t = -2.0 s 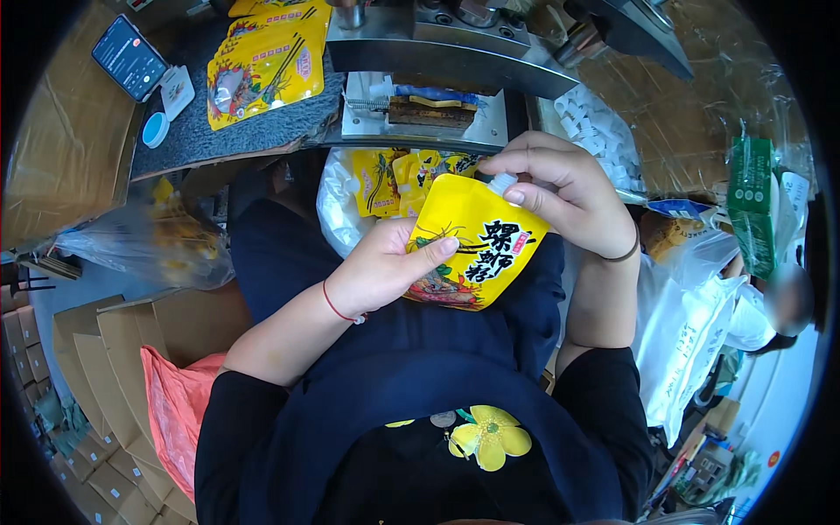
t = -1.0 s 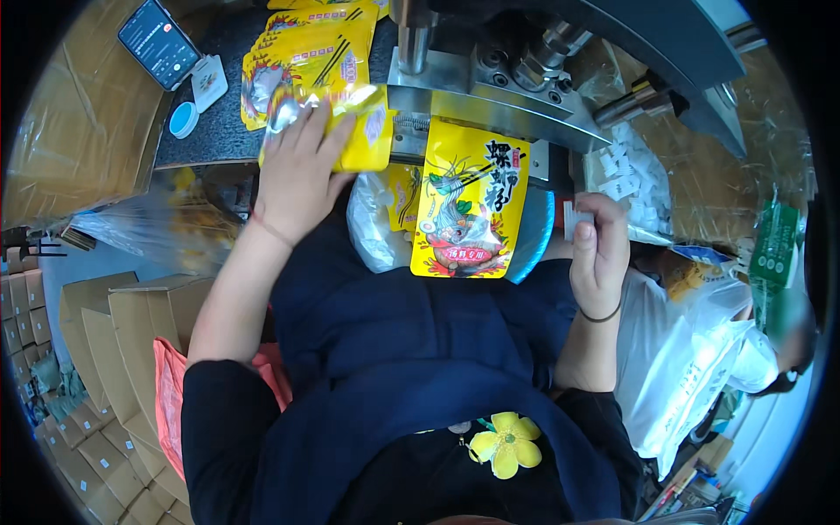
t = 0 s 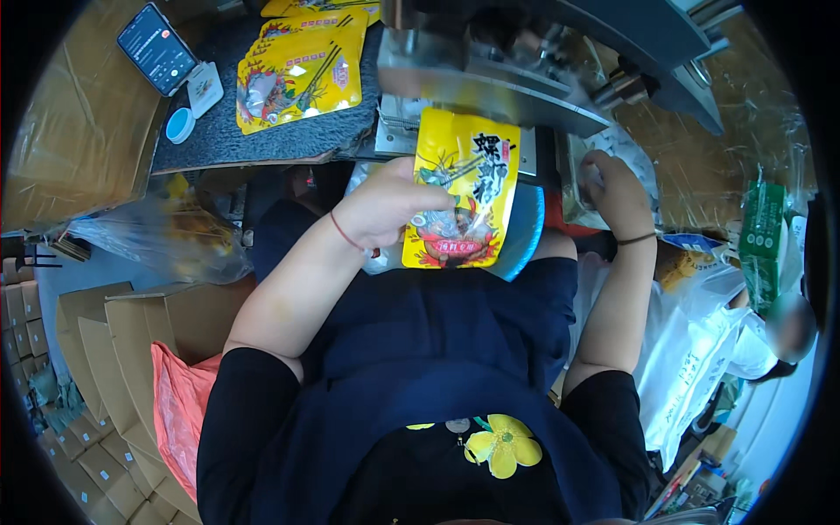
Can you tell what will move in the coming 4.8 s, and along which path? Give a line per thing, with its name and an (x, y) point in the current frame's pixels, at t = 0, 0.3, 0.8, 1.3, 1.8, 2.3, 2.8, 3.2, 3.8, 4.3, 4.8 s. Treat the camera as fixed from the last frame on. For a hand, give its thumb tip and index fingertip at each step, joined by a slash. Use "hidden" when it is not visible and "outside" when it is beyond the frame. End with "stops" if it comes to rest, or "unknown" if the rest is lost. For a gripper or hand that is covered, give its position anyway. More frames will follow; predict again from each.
yellow printed pouch: (299, 83) (299, 83) (415, 190) (488, 259) (459, 197) (459, 197) hidden hidden hidden hidden hidden
yellow printed pouch: hidden hidden (298, 82) (298, 82) (298, 82) (367, 172) (490, 256) (456, 197) (457, 200) hidden hidden
yellow printed pouch: hidden hidden hidden hidden hidden (295, 81) (295, 81) (295, 81) (382, 181) (484, 257) (460, 197)
white plastic spout: hidden (594, 173) (499, 206) (520, 183) hidden hidden hidden hidden hidden hidden hidden
white plastic spout: hidden hidden hidden hidden hidden hidden hidden (545, 206) (488, 204) (515, 184) hidden
left hand: (455, 207)/(475, 182) (344, 106)/(319, 80) (398, 214)/(395, 208) (479, 269)/(488, 260) (422, 148)/(417, 125) (347, 196)/(351, 178) (475, 259)/(486, 252) (441, 174)/(445, 157) (363, 206)/(369, 184) (472, 266)/(486, 250) (345, 91)/(320, 69)
right hand: (591, 184)/(593, 165) (588, 177)/(598, 161) (512, 193)/(510, 189) (549, 174)/(546, 164) (592, 169)/(598, 157) (560, 194)/(559, 184) (542, 192)/(545, 164) (548, 203)/(540, 200) (496, 204)/(496, 190) (552, 173)/(545, 155) (584, 166)/(586, 147)

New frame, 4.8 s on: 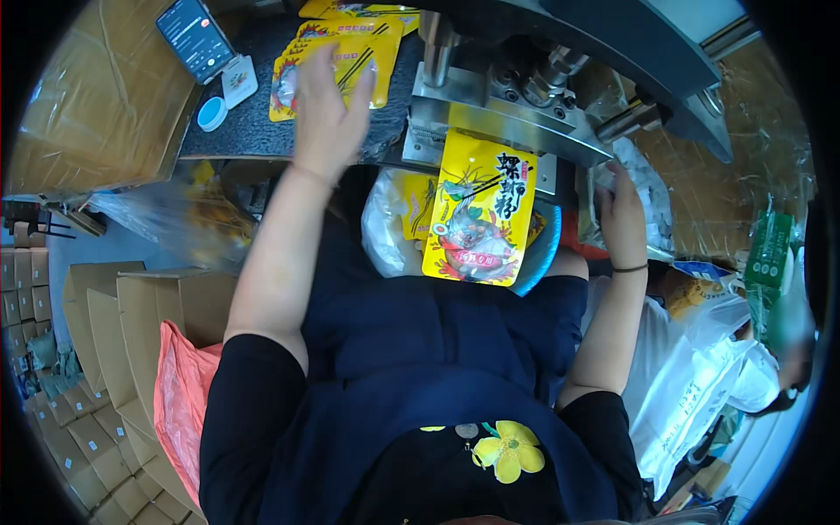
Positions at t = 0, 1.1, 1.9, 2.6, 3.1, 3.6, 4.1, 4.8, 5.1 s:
yellow printed pouch: (335, 76) (492, 245) (482, 213) (482, 213) (482, 213) hidden hidden hidden hidden
yellow printed pouch: hidden (332, 79) (367, 153) (510, 270) (515, 274) (496, 268) (481, 210) (481, 210) hidden
yellow printed pouch: hidden hidden (333, 78) (333, 78) (333, 78) (333, 78) (333, 78) (467, 228) (488, 252)
white plastic spout: (605, 177) (516, 169) hidden hidden hidden hidden hidden hidden hidden
white plastic spout: hidden hidden (606, 210) (556, 216) (576, 218) (525, 202) hidden hidden hidden
white plastic spout: hidden hidden hidden hidden hidden hidden hidden (627, 181) (537, 225)
left hand: (380, 96)/(357, 72) (486, 265)/(504, 243) (347, 182)/(354, 162) (504, 278)/(504, 263) (507, 274)/(507, 266) (488, 283)/(502, 263) (393, 109)/(372, 89) (446, 246)/(446, 239) (472, 264)/(472, 259)
right hand: (603, 189)/(607, 170) (610, 180)/(614, 161) (586, 209)/(607, 201) (569, 212)/(563, 211) (581, 207)/(578, 212) (615, 200)/(633, 179) (608, 189)/(616, 175) (615, 192)/(626, 173) (545, 234)/(545, 215)

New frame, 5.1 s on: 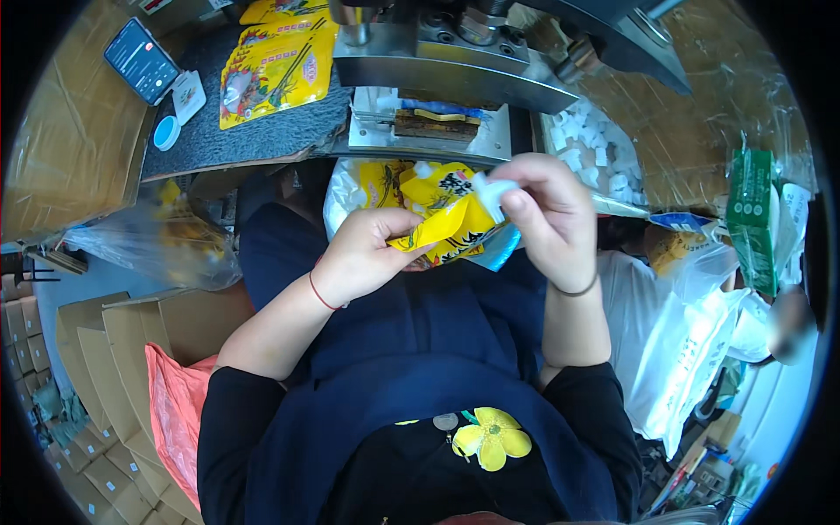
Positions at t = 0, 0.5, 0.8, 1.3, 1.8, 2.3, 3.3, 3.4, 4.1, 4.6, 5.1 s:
yellow printed pouch: (449, 228) (464, 250) (448, 224) (353, 199) (362, 211) (438, 244) (473, 263) (470, 263) (483, 273) (437, 193) (438, 188)
yellow printed pouch: (276, 81) (276, 81) (276, 81) (276, 81) (276, 81) (276, 81) (276, 81) (276, 81) (276, 81) (276, 81) (286, 96)
white plastic spout: hidden hidden hidden hidden hidden (451, 182) (489, 191) (492, 191) (462, 139) (443, 109) hidden
left hand: (434, 243)/(434, 239) (458, 262)/(470, 253) (440, 239)/(453, 224) (329, 206)/(334, 200) (343, 216)/(356, 211) (425, 244)/(432, 241) (463, 260)/(463, 262) (464, 258)/(470, 258) (472, 268)/(483, 267) (432, 209)/(447, 185) (318, 132)/(302, 89)
right hand: (500, 201)/(499, 181) (505, 179)/(499, 180) (576, 166)/(578, 151) (527, 214)/(531, 211) (404, 230)/(399, 222) (465, 182)/(461, 174) (488, 188)/(496, 185) (499, 194)/(507, 193) (503, 204)/(516, 200) (557, 194)/(561, 171) (595, 172)/(589, 162)

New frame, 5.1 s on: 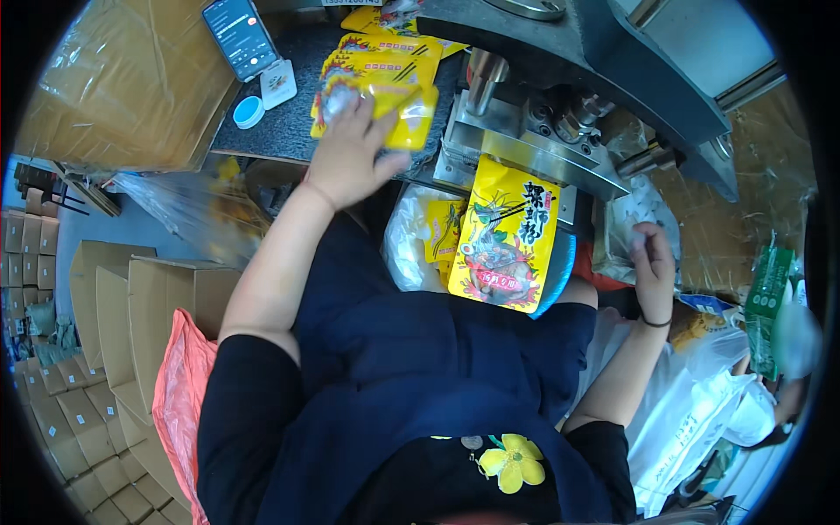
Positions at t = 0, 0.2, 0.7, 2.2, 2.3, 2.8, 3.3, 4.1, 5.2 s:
yellow printed pouch: (377, 114) (397, 167) (515, 295) hidden hidden hidden hidden hidden hidden
yellow printed pouch: hidden (371, 90) (371, 90) (516, 289) (518, 289) (500, 246) (496, 228) hidden hidden
yellow printed pouch: hidden hidden hidden (380, 86) (380, 86) (380, 86) (380, 86) (514, 282) (498, 232)
yellow printed pouch: hidden hidden hidden hidden hidden hidden hidden (378, 93) (417, 179)
white plastic spout: hidden hidden hidden hidden (558, 228) (526, 173) hidden hidden hidden
left hand: (396, 155)/(389, 110) (369, 191)/(375, 171) (500, 293)/(511, 290) (509, 297)/(518, 294) (508, 304)/(521, 297) (496, 259)/(512, 239) (401, 95)/(378, 65) (498, 274)/(506, 276) (393, 194)/(401, 183)
right hand: (638, 243)/(635, 232) (626, 237)/(626, 226) (555, 244)/(547, 236) (567, 234)/(566, 235) (582, 223)/(572, 210) (609, 221)/(615, 202) (615, 217)/(615, 205) (561, 230)/(557, 221) (596, 234)/(599, 216)

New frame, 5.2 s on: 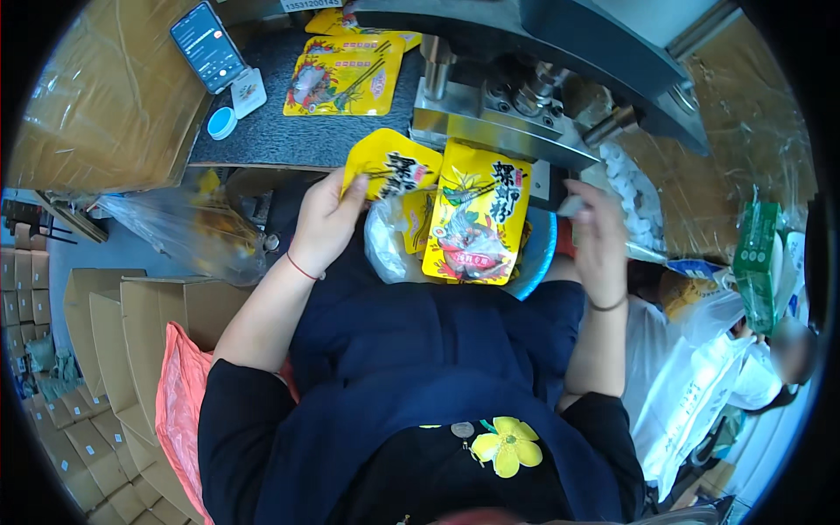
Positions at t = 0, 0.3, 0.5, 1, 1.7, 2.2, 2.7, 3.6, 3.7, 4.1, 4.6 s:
yellow printed pouch: (390, 167) (488, 243) (495, 274) (481, 215) (505, 232) hidden hidden hidden hidden hidden hidden
yellow printed pouch: (340, 83) (340, 83) (340, 83) (340, 83) (456, 215) (493, 255) (476, 216) (476, 216) (476, 216) (476, 216) hidden
yellow printed pouch: hidden hidden hidden hidden (345, 80) (345, 80) (341, 75) (502, 268) (510, 264) (506, 270) (478, 215)
white plastic spout: (571, 206) (505, 186) (504, 184) (501, 179) (496, 171) hidden hidden hidden hidden hidden hidden
white plastic spout: hidden hidden hidden hidden (527, 197) (511, 179) (505, 183) (494, 190) (494, 190) (494, 190) hidden
white plastic spout: hidden hidden hidden hidden hidden hidden hidden hidden (560, 210) (541, 207) hidden
left hand: (371, 187)/(378, 175) (471, 252)/(468, 245) (493, 271)/(504, 267) (461, 183)/(458, 161) (422, 231)/(433, 220) (482, 253)/(497, 239) (366, 88)/(350, 59) (483, 255)/(490, 261) (488, 259)/(487, 262) (488, 288)/(505, 272) (436, 161)/(420, 140)
right hand: (574, 207)/(576, 190) (514, 192)/(515, 186) (534, 213)/(527, 207) (592, 193)/(598, 184) (522, 199)/(523, 187) (590, 179)/(594, 161) (593, 189)/(596, 179) (543, 209)/(539, 207) (554, 205)/(550, 201) (576, 191)/(577, 174) (612, 199)/(618, 187)

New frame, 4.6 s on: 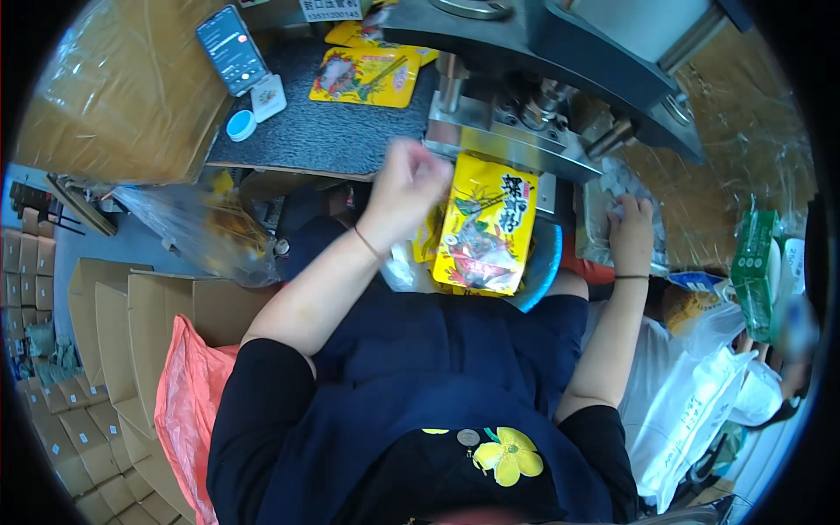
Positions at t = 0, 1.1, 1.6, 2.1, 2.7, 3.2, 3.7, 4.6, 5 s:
yellow printed pouch: (365, 77) (499, 295) (513, 297) (483, 224) (483, 222) hidden hidden hidden hidden
yellow printed pouch: hidden (363, 79) (363, 79) (363, 79) (371, 173) (502, 258) (488, 221) (495, 224) (495, 224)
yellow printed pouch: hidden hidden hidden hidden (363, 79) (363, 79) (363, 79) (448, 208) (501, 280)
white plastic spout: hidden hidden hidden hidden (633, 226) (526, 217) hidden hidden hidden
left hand: (444, 173)/(429, 151) (495, 279)/(505, 285) (509, 291)/(520, 288) (484, 206)/(490, 196) (365, 186)/(376, 166) (484, 269)/(482, 266) (487, 230)/(501, 212) (423, 227)/(425, 219) (494, 277)/(504, 274)
right hand: (615, 213)/(621, 201) (541, 230)/(536, 229) (552, 242)/(541, 239) (598, 212)/(607, 197) (632, 225)/(637, 206) (529, 221)/(533, 212) (600, 206)/(607, 182) (532, 224)/(539, 219) (540, 221)/(531, 219)

